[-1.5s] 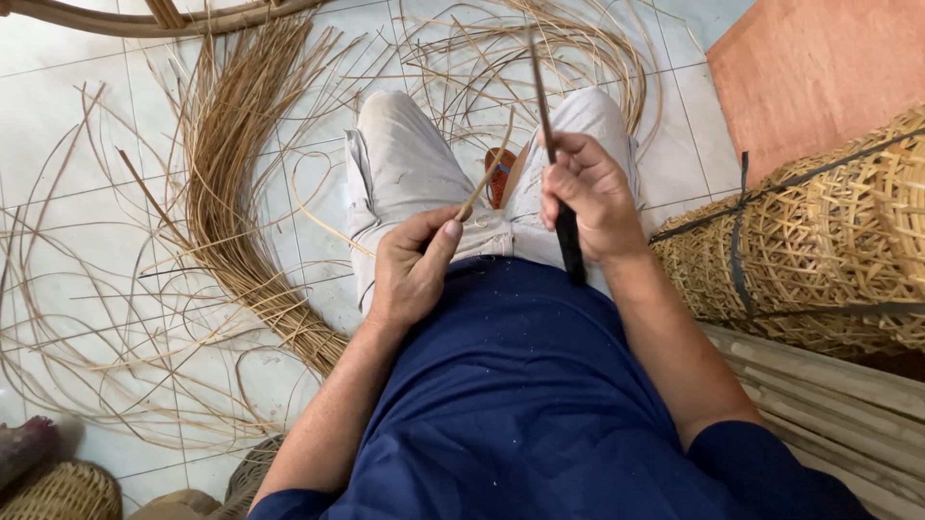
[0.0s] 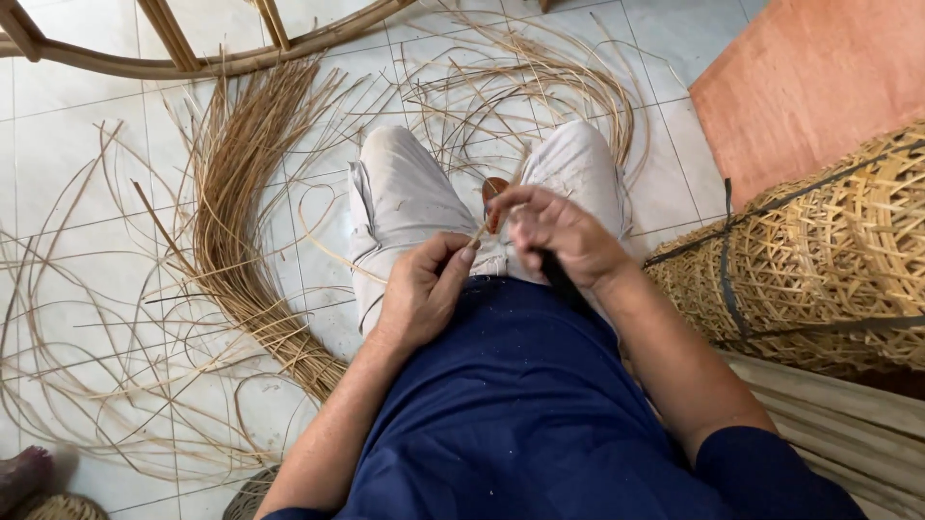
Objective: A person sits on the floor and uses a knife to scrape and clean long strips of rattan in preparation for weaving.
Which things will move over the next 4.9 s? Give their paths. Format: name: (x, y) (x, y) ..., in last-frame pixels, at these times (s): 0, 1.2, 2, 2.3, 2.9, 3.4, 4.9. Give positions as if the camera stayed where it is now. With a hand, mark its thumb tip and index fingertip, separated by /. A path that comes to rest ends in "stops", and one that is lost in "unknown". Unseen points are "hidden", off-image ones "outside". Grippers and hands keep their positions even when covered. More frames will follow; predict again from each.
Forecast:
black-handled knife: (532, 243) (480, 249) (529, 220) (526, 254) (515, 207) (485, 232) (491, 237)
long thin rattan strip: (488, 220) (497, 209) (497, 207) (496, 214) (504, 205) (509, 193) (499, 209)
left hand: (468, 250)/(478, 248) (464, 251)/(469, 262) (467, 253)/(471, 262) (464, 254)/(469, 265) (464, 262)/(467, 273) (490, 263)/(483, 234) (475, 259)/(487, 240)
right hand: (518, 228)/(496, 197) (492, 265)/(465, 218) (522, 218)/(511, 186) (506, 247)/(490, 204) (518, 225)/(505, 176) (496, 252)/(477, 208) (488, 244)/(494, 241)

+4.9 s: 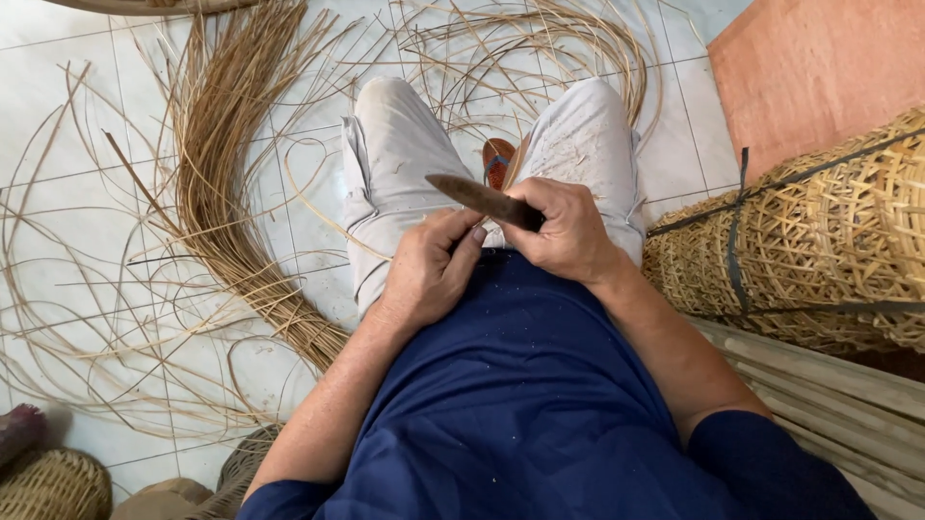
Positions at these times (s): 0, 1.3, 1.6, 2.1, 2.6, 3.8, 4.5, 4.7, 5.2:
black-handled knife: (499, 207) (477, 210) (483, 204) (547, 193) (498, 209) (486, 217) (514, 183) (473, 225) (469, 212)
long thin rattan strip: (509, 176) (487, 162) (483, 155) (509, 182) (512, 180) (526, 185) (510, 179) (512, 182) (516, 169)
left hand: (481, 230)/(495, 210) (462, 211)/(473, 211) (467, 218)/(473, 210) (474, 221)/(482, 210) (468, 226)/(473, 234) (475, 223)/(482, 235) (472, 224)/(488, 216) (473, 223)/(489, 231) (496, 217)/(502, 225)
right hand: (495, 214)/(502, 211) (483, 232)/(490, 178) (491, 224)/(482, 179) (536, 191)/(529, 149) (506, 224)/(479, 181) (500, 235)/(476, 201) (514, 201)/(496, 146) (485, 246)/(462, 188) (487, 235)/(470, 176)

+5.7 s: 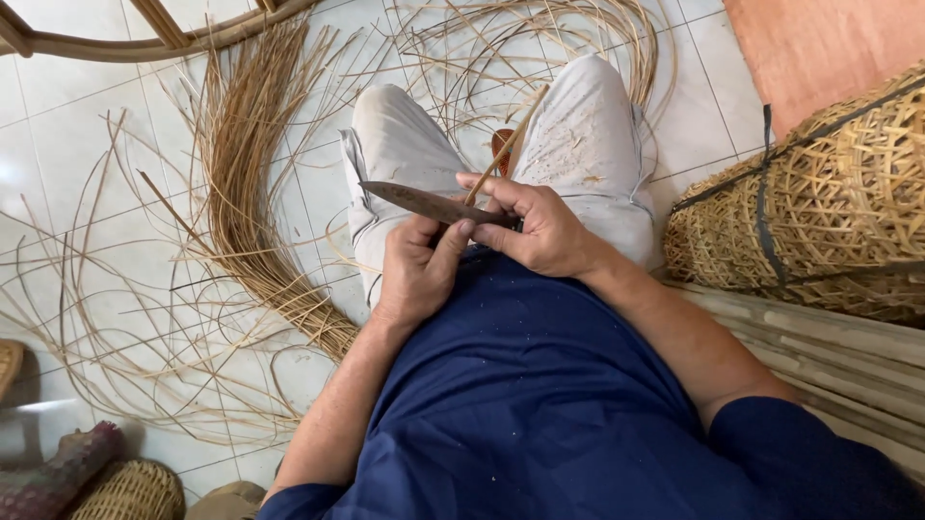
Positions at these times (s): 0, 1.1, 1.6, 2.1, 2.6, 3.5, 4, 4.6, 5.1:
black-handled knife: (454, 211) (458, 209) (450, 212) (521, 192) (516, 203) (537, 192) (559, 168) (532, 206) (544, 190)
long thin rattan strip: (497, 159) (479, 159) (481, 154) (474, 163) (496, 162) (495, 168) (509, 157) (518, 164) (510, 155)
left hand: (471, 210)/(479, 223) (472, 216)/(461, 232) (468, 221)/(463, 232) (448, 211)/(466, 207) (458, 218)/(476, 224) (461, 224)/(477, 235) (461, 219)/(474, 224) (463, 225)/(478, 239) (461, 226)/(479, 240)
right hand: (474, 233)/(457, 176) (476, 229)/(477, 182) (473, 228)/(450, 195) (525, 206)/(499, 149) (505, 213)/(472, 163) (526, 185)/(504, 137) (550, 163)/(531, 107) (512, 210)/(497, 176) (535, 189)/(509, 131)

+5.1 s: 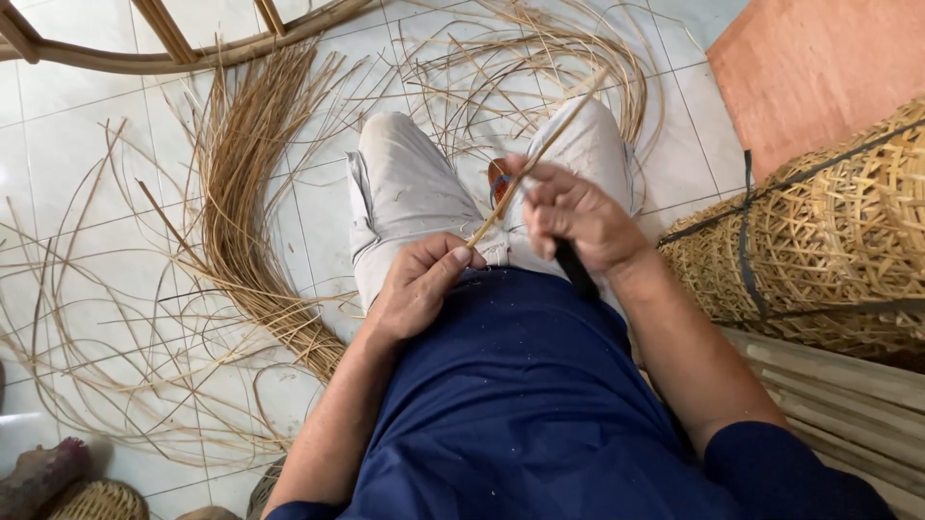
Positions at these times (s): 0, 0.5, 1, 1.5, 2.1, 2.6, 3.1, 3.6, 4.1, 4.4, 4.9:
black-handled knife: (546, 220) (550, 220) (502, 236) (545, 180) (524, 214) (504, 233) (502, 235) (546, 186) (561, 169) (548, 225) (547, 193)
long thin rattan strip: (515, 185) (513, 196) (526, 210) (522, 180) (524, 174) (535, 189) (524, 189) (515, 188) (518, 178) stops
left hand: (465, 250)/(481, 264) (464, 253)/(479, 267) (469, 251)/(483, 264) (473, 250)/(475, 249) (463, 248)/(479, 257) (468, 254)/(484, 264) (468, 253)/(486, 261) (465, 252)/(473, 245) (462, 244)/(475, 244) (463, 254)/(478, 266) (468, 256)/(484, 269)
right hand: (537, 218)/(514, 163) (536, 218)/(527, 180) (511, 256)/(490, 212) (544, 194)/(532, 148) (539, 229)/(522, 177) (515, 253)/(505, 227) (511, 252)/(486, 206) (546, 203)/(533, 148) (559, 180)/(545, 131) (529, 215)/(515, 186) (547, 208)/(528, 156)

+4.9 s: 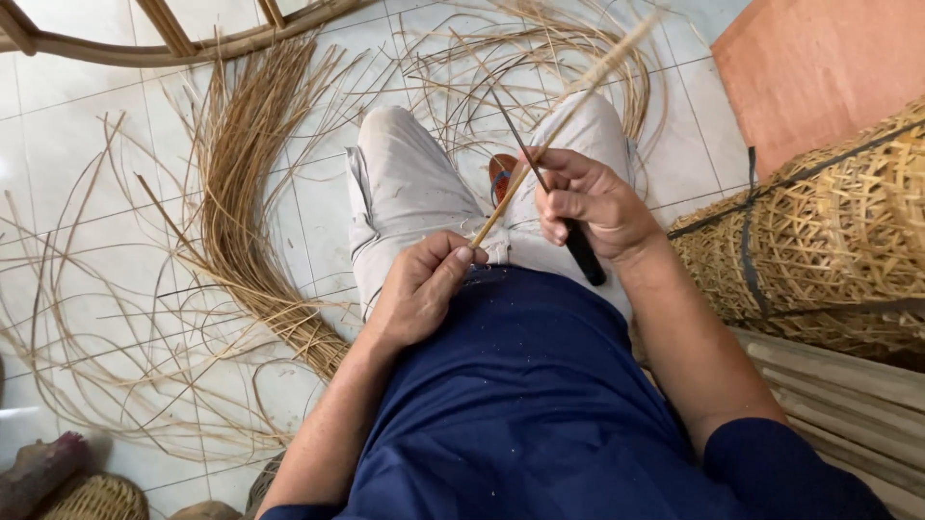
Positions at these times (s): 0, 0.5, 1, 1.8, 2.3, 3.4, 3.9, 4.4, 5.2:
black-handled knife: (546, 188) (546, 210) (483, 253) (498, 233) (483, 231) (458, 234) (457, 225) (451, 236) (461, 236)
long thin rattan strip: (523, 173) (518, 170) (526, 177) (531, 185) (512, 159) (500, 159) (513, 163) (497, 161) (505, 164)
left hand: (466, 253)/(482, 265) (467, 249)/(481, 260) (463, 247)/(481, 257) (466, 244)/(471, 235) (464, 241)/(479, 248) (476, 229)/(481, 247) (461, 234)/(459, 253) (470, 237)/(475, 247) (481, 242)/(475, 250)
right hand: (546, 203)/(527, 151) (537, 199)/(513, 147) (504, 262)/(473, 212) (505, 243)/(472, 207) (497, 249)/(471, 197) (476, 253)/(463, 196) (471, 245)/(461, 209) (476, 254)/(471, 191) (475, 254)/(459, 222)

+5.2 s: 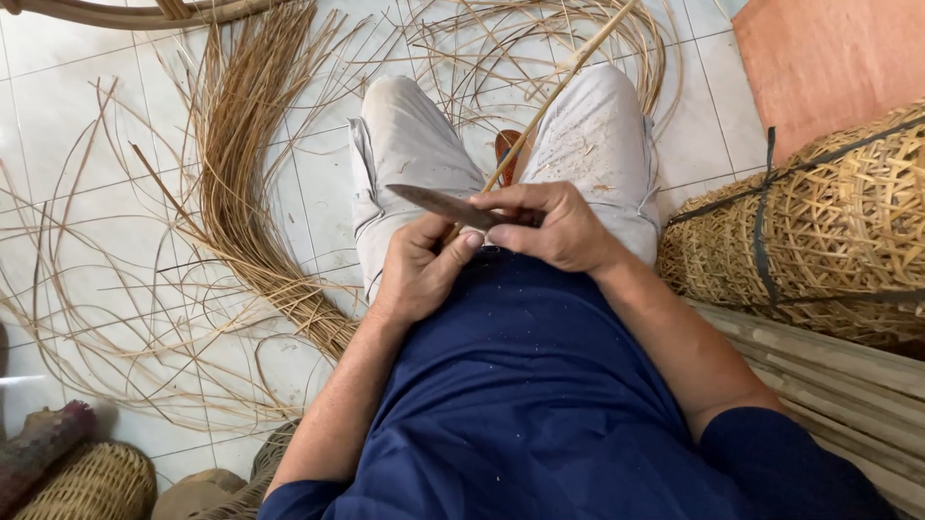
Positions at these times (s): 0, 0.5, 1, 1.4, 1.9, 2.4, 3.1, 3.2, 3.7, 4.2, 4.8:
black-handled knife: (471, 217) (488, 213) (531, 162) (487, 219) (486, 235) (476, 222) (521, 206) (485, 230) (483, 228) (485, 225) (551, 169)
long thin rattan strip: (520, 142) (512, 135) (519, 136) (523, 141) (526, 142) (518, 153) (519, 140) (524, 142) (533, 152) (538, 140) (554, 128)
left hand: (492, 224)/(486, 232) (460, 216)/(475, 232) (468, 224)/(483, 206) (467, 233)/(485, 249) (465, 234)/(485, 212) (474, 231)/(477, 253) (473, 226)/(485, 213) (476, 224)/(490, 206) (476, 222)/(487, 242) (482, 236)/(485, 255) (480, 222)/(487, 208)
right hand: (485, 236)/(470, 203) (505, 240)/(499, 151) (540, 194)/(543, 125) (510, 232)/(484, 197) (501, 244)/(473, 198) (502, 240)/(480, 210) (533, 239)/(531, 154) (504, 253)/(498, 169) (497, 243)/(510, 204) (499, 240)/(505, 204) (551, 191)/(558, 160)

